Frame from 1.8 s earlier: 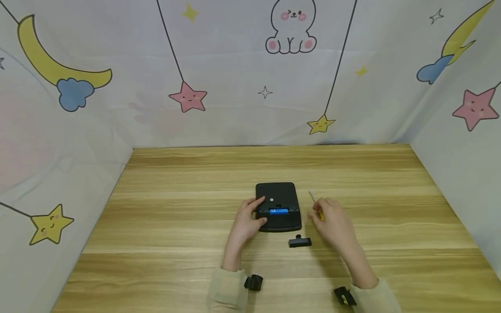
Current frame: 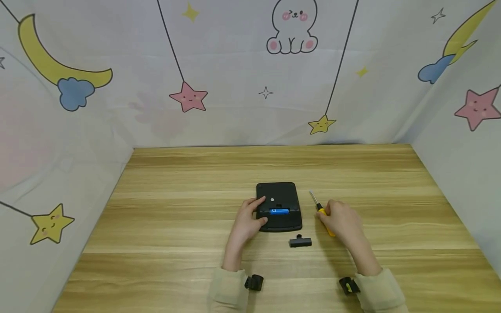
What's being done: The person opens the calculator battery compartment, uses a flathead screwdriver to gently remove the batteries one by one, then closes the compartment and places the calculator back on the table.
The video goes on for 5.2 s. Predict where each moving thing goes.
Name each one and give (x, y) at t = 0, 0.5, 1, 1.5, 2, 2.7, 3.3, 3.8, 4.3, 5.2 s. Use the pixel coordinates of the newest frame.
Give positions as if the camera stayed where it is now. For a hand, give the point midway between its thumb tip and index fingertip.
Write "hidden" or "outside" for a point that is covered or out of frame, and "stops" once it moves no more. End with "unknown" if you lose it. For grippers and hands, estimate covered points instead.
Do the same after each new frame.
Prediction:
right hand: (317, 214) (316, 216) (315, 216) (316, 215) (316, 213) (317, 207) (318, 208) (316, 212) (312, 219) (309, 223)

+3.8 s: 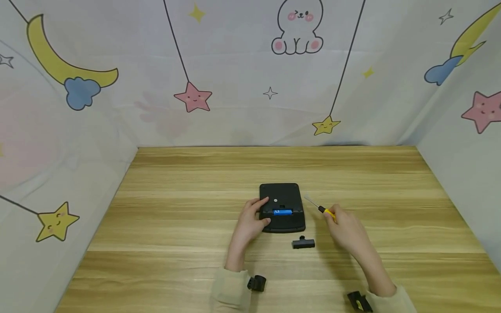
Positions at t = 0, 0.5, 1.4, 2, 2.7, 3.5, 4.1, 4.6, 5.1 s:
yellow-handled screwdriver: (330, 214) (325, 220) (322, 224) (319, 224) (315, 224) (311, 220) (309, 217) (315, 215) (320, 215)
right hand: (320, 213) (316, 220) (312, 224) (312, 225) (308, 225) (304, 219) (303, 218) (307, 218) (312, 218)

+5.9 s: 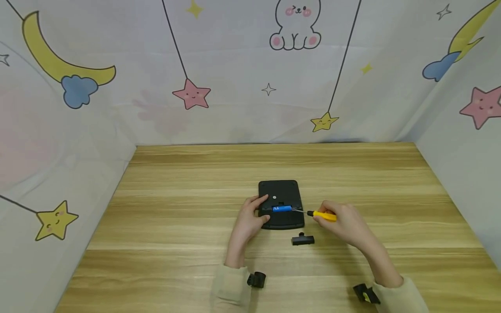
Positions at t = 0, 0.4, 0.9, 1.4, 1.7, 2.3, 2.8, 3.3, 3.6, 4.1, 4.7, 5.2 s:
yellow-handled screwdriver: (320, 215) (321, 215) (321, 215) (315, 216) (320, 215) (316, 216) (318, 216) (318, 216) (318, 216) (320, 218) (325, 218) (333, 214)
right hand: (311, 218) (311, 218) (311, 218) (305, 220) (312, 218) (309, 218) (310, 218) (310, 219) (310, 218) (312, 221) (317, 218) (326, 214)

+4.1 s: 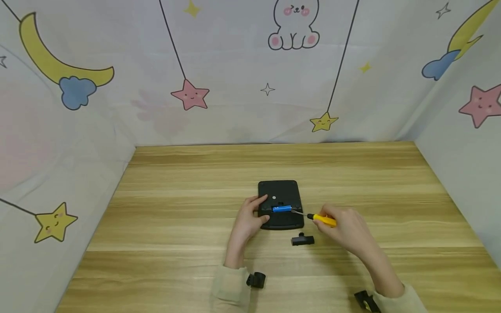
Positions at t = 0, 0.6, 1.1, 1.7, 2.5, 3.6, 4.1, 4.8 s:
yellow-handled screwdriver: (319, 218) (325, 218) (333, 214) (338, 215) (344, 217) (348, 218) (351, 219) (354, 220)
right hand: (312, 221) (316, 218) (325, 214) (331, 215) (337, 217) (341, 220) (344, 221) (347, 220)

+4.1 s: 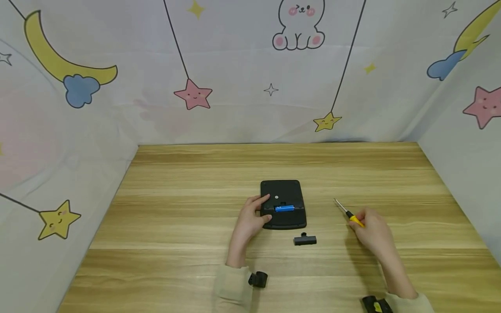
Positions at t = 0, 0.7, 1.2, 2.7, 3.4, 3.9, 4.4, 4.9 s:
right hand: (347, 221) (350, 221) (351, 221) (347, 221) (346, 216) (340, 210) (329, 208) (315, 208)

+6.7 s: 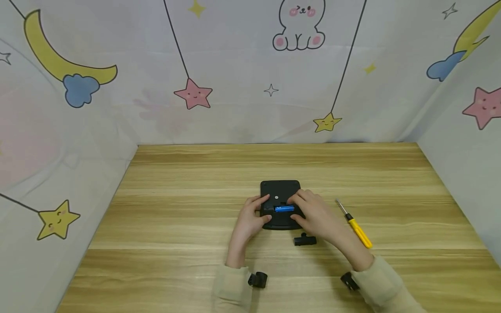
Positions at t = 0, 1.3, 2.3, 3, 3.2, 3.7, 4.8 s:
blue battery: (285, 209) (285, 209) (286, 207) (285, 208) (285, 208) (287, 208) (305, 214)
right hand: (284, 210) (280, 211) (280, 209) (278, 208) (278, 209) (280, 210) (299, 214)

